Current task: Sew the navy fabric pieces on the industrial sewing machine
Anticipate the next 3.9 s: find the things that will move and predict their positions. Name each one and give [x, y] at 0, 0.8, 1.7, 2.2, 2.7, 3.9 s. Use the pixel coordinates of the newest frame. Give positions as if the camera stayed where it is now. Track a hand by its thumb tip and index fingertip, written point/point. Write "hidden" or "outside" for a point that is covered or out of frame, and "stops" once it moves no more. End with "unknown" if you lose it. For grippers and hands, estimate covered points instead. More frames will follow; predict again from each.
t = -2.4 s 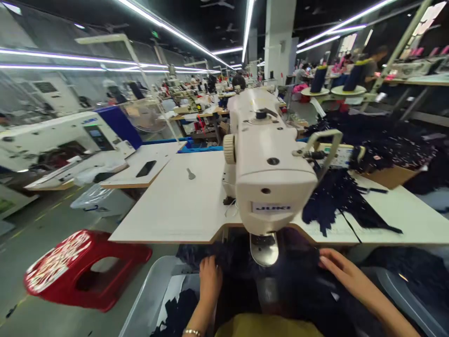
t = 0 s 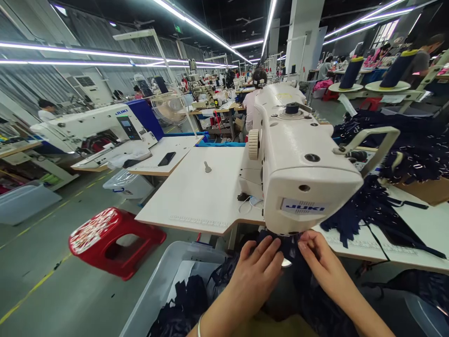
navy patterned lace garment: [291, 267] [291, 265] [293, 265] [291, 265] [297, 268] [292, 276]
left hand: [279, 266]/[283, 255] [286, 270]/[284, 246] [286, 269]/[284, 247] [286, 267]/[279, 246] [287, 264]/[284, 246] [270, 269]/[286, 252]
right hand: [300, 243]/[298, 241] [292, 238]/[285, 239] [292, 239]/[285, 238] [292, 240]/[284, 233] [307, 262]/[303, 257] [292, 235]/[293, 237]

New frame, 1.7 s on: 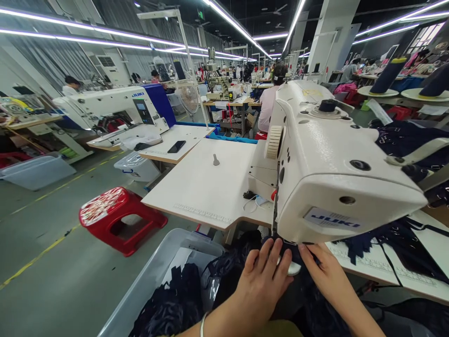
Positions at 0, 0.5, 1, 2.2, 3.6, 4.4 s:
navy patterned lace garment: [297, 273] [296, 274] [300, 277] [296, 285] [290, 272] [286, 272]
navy strap with metal slider: hidden hidden hidden hidden [363, 234] [364, 267]
left hand: [290, 276]/[290, 254] [291, 274]/[285, 251] [292, 272]/[290, 253] [273, 274]/[292, 259] [268, 262]/[290, 248] [277, 278]/[278, 273]
right hand: [300, 246]/[291, 243] [299, 248]/[291, 239] [310, 271]/[305, 266] [300, 242]/[300, 244] [360, 224]/[358, 227] [352, 285]/[340, 285]

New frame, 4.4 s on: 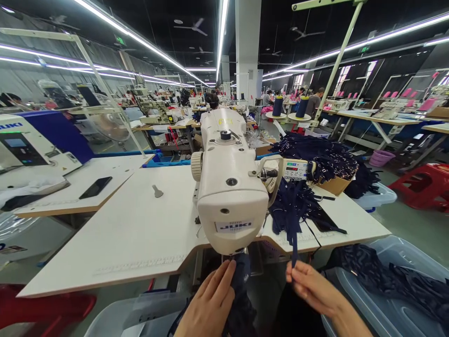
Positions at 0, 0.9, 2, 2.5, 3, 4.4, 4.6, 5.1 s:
navy patterned lace garment: [240, 290] [231, 293] [231, 292] [232, 291] [233, 286] [227, 286] stops
navy strap with metal slider: [295, 249] [243, 260] [242, 263] [241, 262] [245, 260] stops
left hand: [231, 302]/[233, 296] [243, 298]/[250, 283] [241, 301]/[248, 280] [243, 296]/[248, 276] [245, 293]/[248, 274] [254, 281]/[247, 262] [255, 280]/[245, 262] [255, 286]/[246, 265]
right hand: [289, 270]/[286, 275] [253, 243]/[255, 248] [246, 255]/[255, 264] [246, 255]/[253, 266] [249, 248]/[247, 249] [243, 245]/[244, 247] stops

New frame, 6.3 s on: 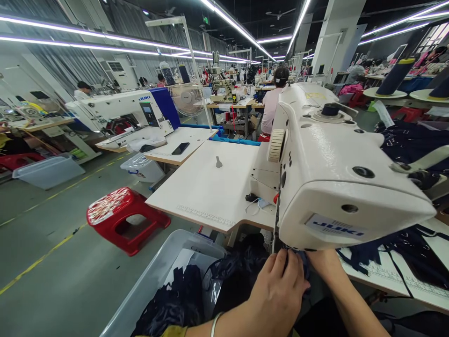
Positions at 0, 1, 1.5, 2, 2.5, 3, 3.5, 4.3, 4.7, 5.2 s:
navy patterned lace garment: [272, 260] [282, 268] [246, 265] [274, 305] [283, 318] [287, 320] [250, 283] [303, 322] [304, 329] [305, 331]
navy strap with metal slider: [300, 254] [300, 248] [377, 273] [340, 279] [303, 285] [303, 288] [311, 317] [333, 300] [348, 327] [336, 302]
right hand: [295, 234]/[290, 229] [298, 229]/[286, 226] [442, 260]/[425, 268] unknown

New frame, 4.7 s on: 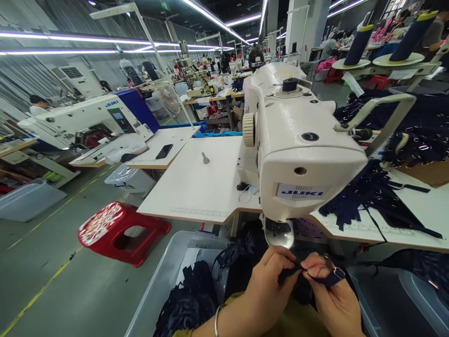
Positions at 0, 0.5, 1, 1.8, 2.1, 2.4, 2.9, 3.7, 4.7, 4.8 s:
navy patterned lace garment: [295, 288] [296, 290] [285, 263] [290, 260] [293, 262] [290, 270] [290, 278] stops
navy strap with metal slider: [330, 277] [319, 260] [297, 237] [293, 226] [292, 229] [298, 236] [307, 250] [300, 230] [303, 234] [305, 239]
left hand: [295, 271]/[296, 273] [292, 270]/[292, 271] [279, 260]/[287, 245] [278, 255]/[288, 244] [284, 260]/[291, 248] [290, 251]/[289, 243] [285, 253]/[290, 251] [285, 266]/[290, 250] [290, 250]/[286, 234] [292, 253]/[289, 245]
right hand: [308, 273]/[309, 281] [303, 263]/[302, 264] [286, 232]/[289, 234] [291, 219]/[290, 221] [289, 235]/[297, 242] [297, 249]/[294, 251] [300, 258]/[295, 261] [289, 239]/[288, 235] [293, 246]/[294, 243] [295, 249]/[295, 246]

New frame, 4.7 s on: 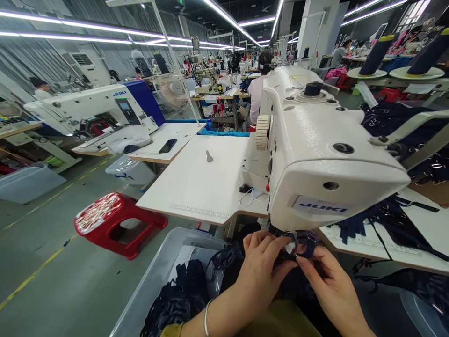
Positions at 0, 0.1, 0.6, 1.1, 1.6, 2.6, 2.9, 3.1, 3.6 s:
navy patterned lace garment: [293, 286] [295, 288] [297, 303] [295, 302] [293, 284] [297, 261] stops
navy strap with metal slider: [309, 246] [311, 252] [322, 272] [323, 278] [300, 243] [292, 237] [293, 240] stops
left hand: [295, 262]/[291, 244] [297, 265]/[294, 256] [290, 281]/[295, 273] [293, 276]/[291, 272] [283, 273]/[285, 257] [284, 263]/[292, 249] [288, 260]/[291, 241] stops
right hand: [298, 258]/[298, 254] [300, 261]/[299, 258] [299, 282]/[307, 285] [301, 279]/[304, 287] [293, 249]/[291, 251] [293, 226]/[292, 233] [292, 220]/[284, 220] [292, 218]/[286, 222] [291, 222]/[287, 224]

